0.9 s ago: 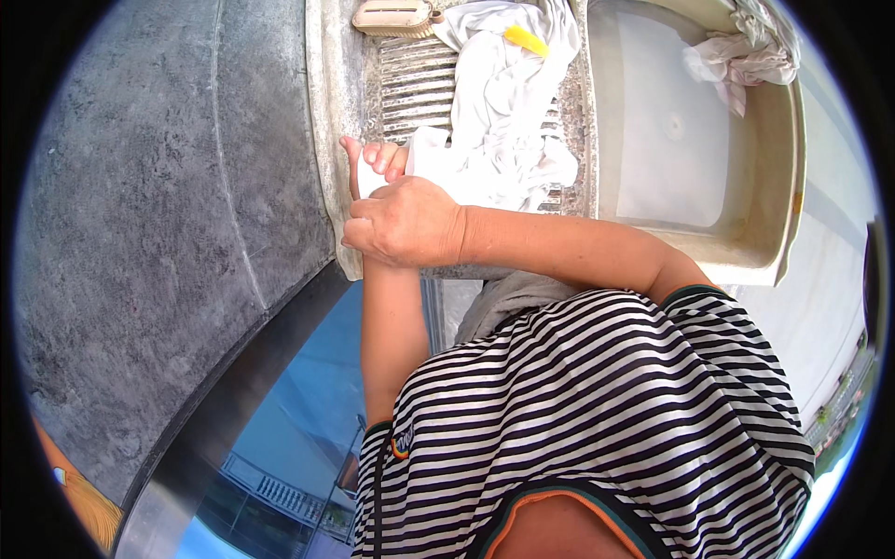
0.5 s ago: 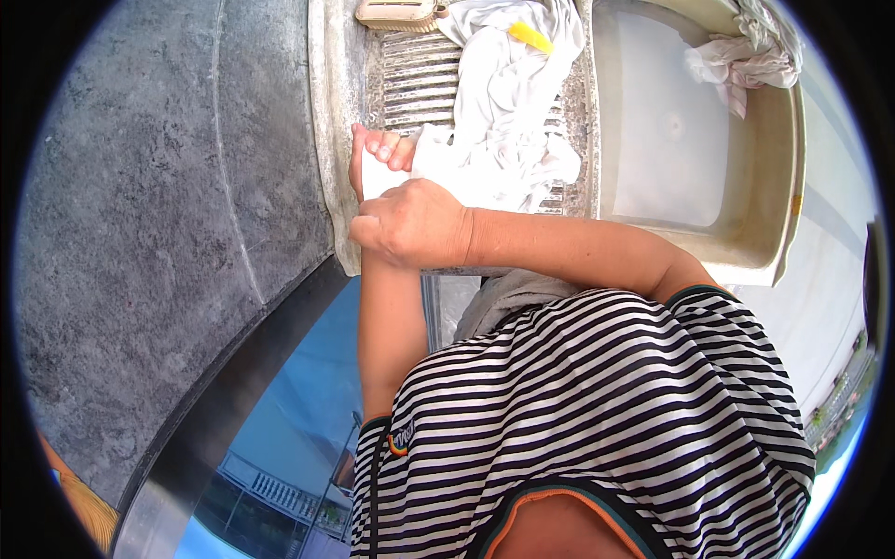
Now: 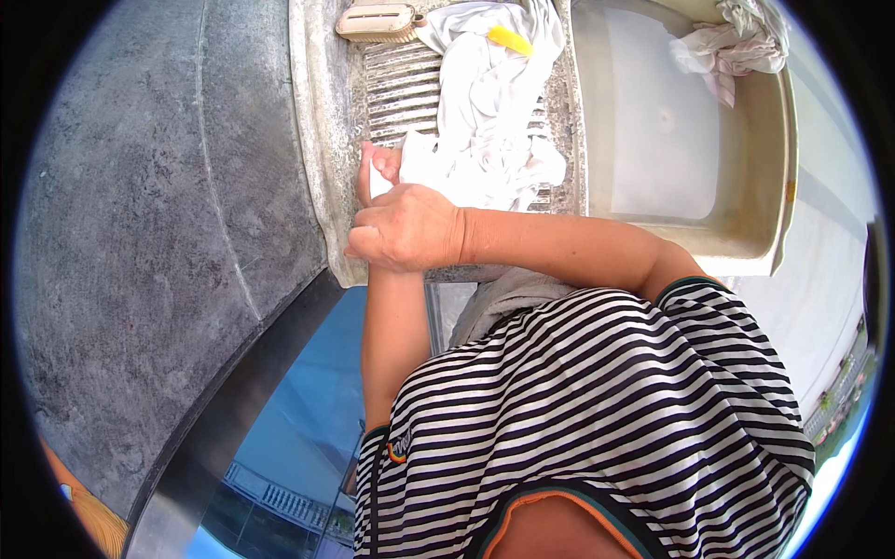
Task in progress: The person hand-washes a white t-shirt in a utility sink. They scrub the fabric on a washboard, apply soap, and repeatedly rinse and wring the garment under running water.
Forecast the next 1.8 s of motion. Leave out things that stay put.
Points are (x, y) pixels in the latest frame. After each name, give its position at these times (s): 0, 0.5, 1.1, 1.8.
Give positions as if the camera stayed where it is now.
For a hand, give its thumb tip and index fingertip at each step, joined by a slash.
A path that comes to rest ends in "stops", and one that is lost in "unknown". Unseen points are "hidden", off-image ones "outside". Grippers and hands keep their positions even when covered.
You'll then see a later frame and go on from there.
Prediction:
left hand: (350, 148)/(374, 149) (358, 150)/(390, 130) (523, 197)/(496, 142) (387, 141)/(399, 123)
right hand: (352, 222)/(376, 212) (350, 167)/(361, 161) (557, 159)/(563, 146) outside/(478, 21)

